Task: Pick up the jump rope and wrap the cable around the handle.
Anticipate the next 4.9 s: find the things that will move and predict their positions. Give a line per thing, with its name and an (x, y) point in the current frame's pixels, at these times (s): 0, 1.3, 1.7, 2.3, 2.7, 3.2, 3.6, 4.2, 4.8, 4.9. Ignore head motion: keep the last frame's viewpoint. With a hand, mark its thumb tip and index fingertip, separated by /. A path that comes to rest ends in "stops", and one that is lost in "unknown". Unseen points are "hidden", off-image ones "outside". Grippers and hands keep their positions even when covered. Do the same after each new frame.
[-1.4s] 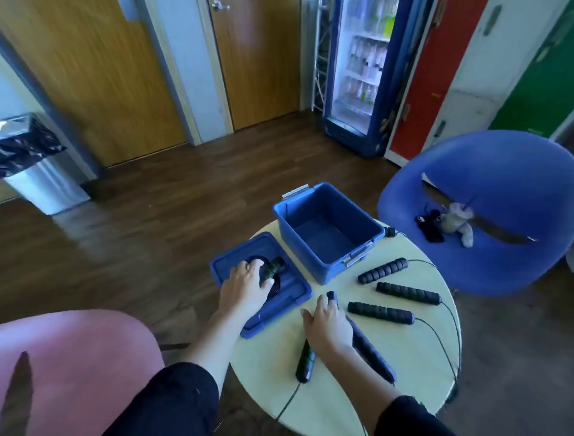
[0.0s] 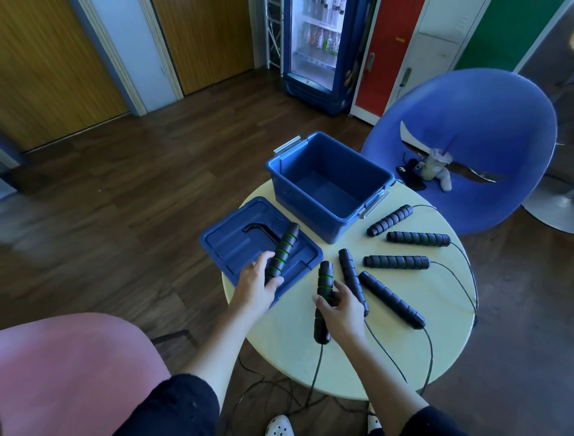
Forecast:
black jump rope with green-striped handles: (324, 297) (420, 175) (391, 85) outside outside outside outside hidden outside outside
left hand: (282, 277)/(275, 255) (376, 115)/(357, 123) (339, 51)/(310, 67) (375, 126)/(316, 10) (351, 81)/(272, 15) (354, 106)/outside (335, 65)/outside outside (281, 37)/outside (279, 79)/outside
right hand: (316, 295)/(327, 283) (351, 180)/(344, 163) (342, 183)/(347, 127) (361, 118)/(345, 48) (344, 89)/outside (360, 77)/outside outside/(347, 48) (234, 35)/(211, 92) (291, 103)/(297, 87) (303, 45)/(325, 24)

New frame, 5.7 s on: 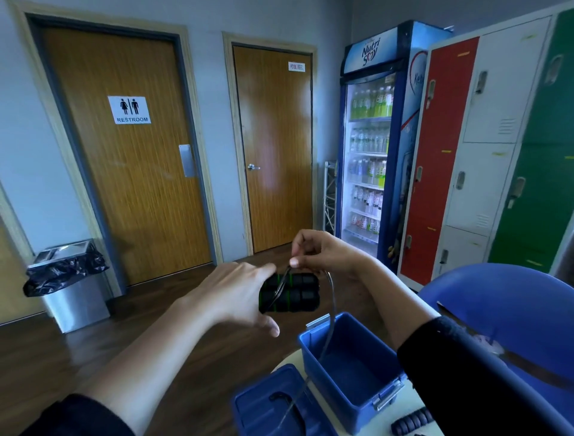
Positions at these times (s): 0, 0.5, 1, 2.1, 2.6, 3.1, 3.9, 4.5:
black jump rope with green-striped handles: (280, 292) (277, 271) (258, 264) (261, 279) (264, 284) (262, 281) (227, 274) (226, 265)
left hand: (285, 334)/(267, 281) (294, 317)/(283, 253) (274, 308)/(244, 240) (283, 317)/(255, 223) (285, 335)/(261, 216) (287, 333)/(279, 252) (253, 304)/(225, 263) (235, 293)/(239, 220)
right hand: (289, 263)/(294, 256) (269, 283)/(262, 297) (292, 295)/(298, 306) (245, 256)/(252, 254) (250, 258)/(244, 263) (263, 272)/(264, 278) (231, 267)/(228, 260) (234, 242)/(236, 248)

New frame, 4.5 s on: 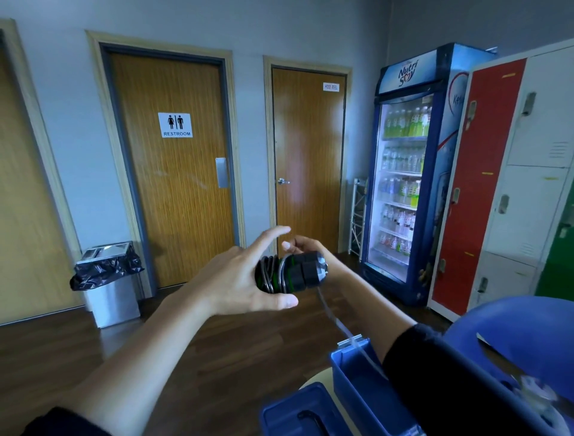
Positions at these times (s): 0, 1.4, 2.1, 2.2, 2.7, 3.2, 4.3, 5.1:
black jump rope with green-striped handles: (280, 274) (287, 275) (294, 279) (293, 278) (287, 265) (279, 262) (302, 306) (304, 288)
left hand: (297, 302)/(298, 233) (311, 295)/(294, 250) (316, 328)/(311, 258) (316, 330)/(308, 258) (315, 311)/(285, 246) (300, 298)/(270, 242) (313, 335)/(308, 284) (327, 324)/(322, 237)
right hand: (284, 254)/(286, 259) (275, 271)/(292, 237) (300, 281)/(296, 277) (298, 277)/(301, 280) (294, 296)/(295, 294) (293, 298)/(301, 297) (316, 285)/(306, 282) (314, 269)/(303, 262)

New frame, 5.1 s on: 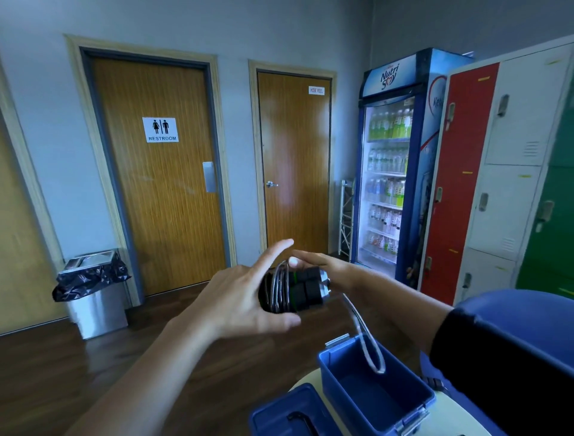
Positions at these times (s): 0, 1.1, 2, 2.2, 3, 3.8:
black jump rope with green-striped handles: (283, 289) (279, 280) (290, 286) (297, 290) (300, 290) (296, 285)
left hand: (304, 323)/(299, 239) (312, 312)/(279, 257) (311, 305)/(296, 266) (318, 310)/(303, 269) (317, 316)/(311, 259) (315, 312)/(307, 274)
right hand: (294, 270)/(285, 264) (294, 282)/(277, 285) (320, 277)/(303, 276) (323, 277)/(310, 273) (309, 260)/(306, 256) (329, 237)/(311, 263)

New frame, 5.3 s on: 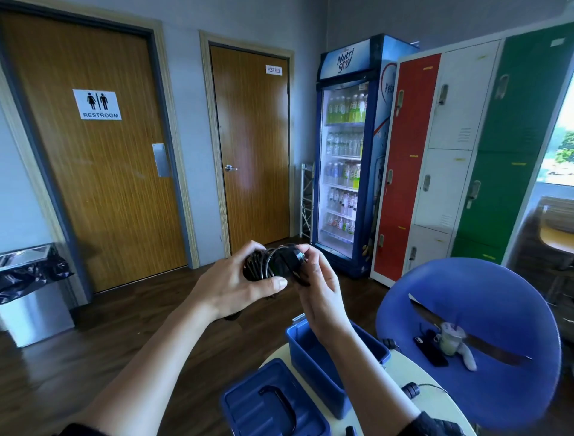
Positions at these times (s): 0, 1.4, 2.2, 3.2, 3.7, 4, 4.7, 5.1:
black jump rope with green-striped handles: (267, 265) (272, 262) (270, 264) (264, 272) (270, 268) (276, 269) (267, 277) (282, 292)
left hand: (284, 282)/(271, 262) (299, 282)/(281, 255) (298, 283)/(279, 259) (290, 295)/(272, 258) (296, 290)/(285, 256) (302, 293)/(289, 257) (293, 306)/(279, 263) (305, 343)/(287, 260)
right hand: (306, 251)/(291, 248) (293, 243)/(302, 244) (299, 240)/(299, 248) (295, 251)/(281, 258) (311, 257)/(313, 250) (306, 274)/(298, 269) (307, 274)/(306, 269) (291, 250)/(294, 273)

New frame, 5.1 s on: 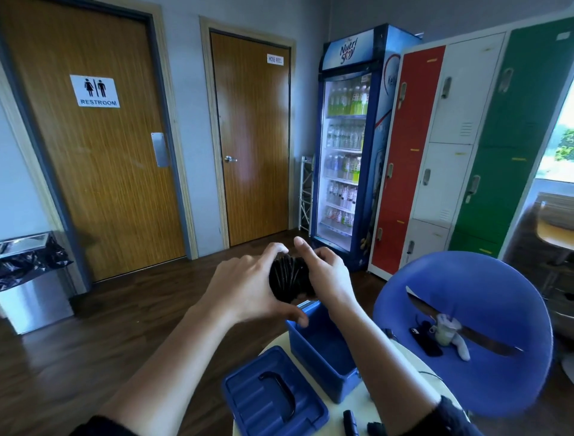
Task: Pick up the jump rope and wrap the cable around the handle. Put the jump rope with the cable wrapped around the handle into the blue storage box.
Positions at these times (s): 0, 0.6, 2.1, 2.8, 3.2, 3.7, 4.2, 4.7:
black jump rope with green-striped handles: (287, 277) (287, 262) (308, 264) (345, 307) (328, 341) (317, 354) (323, 360) (321, 357)
left hand: (310, 325)/(291, 246) (258, 229)/(253, 259) (290, 240)/(288, 252) (314, 303)/(312, 307) (308, 336)/(290, 323) stops
right hand: (296, 236)/(298, 260) (324, 231)/(320, 252) (318, 246)/(325, 261) (337, 295)/(347, 291) (318, 335)/(326, 327) (306, 345)/(311, 334) (312, 349)/(318, 337) (310, 346)/(314, 329)

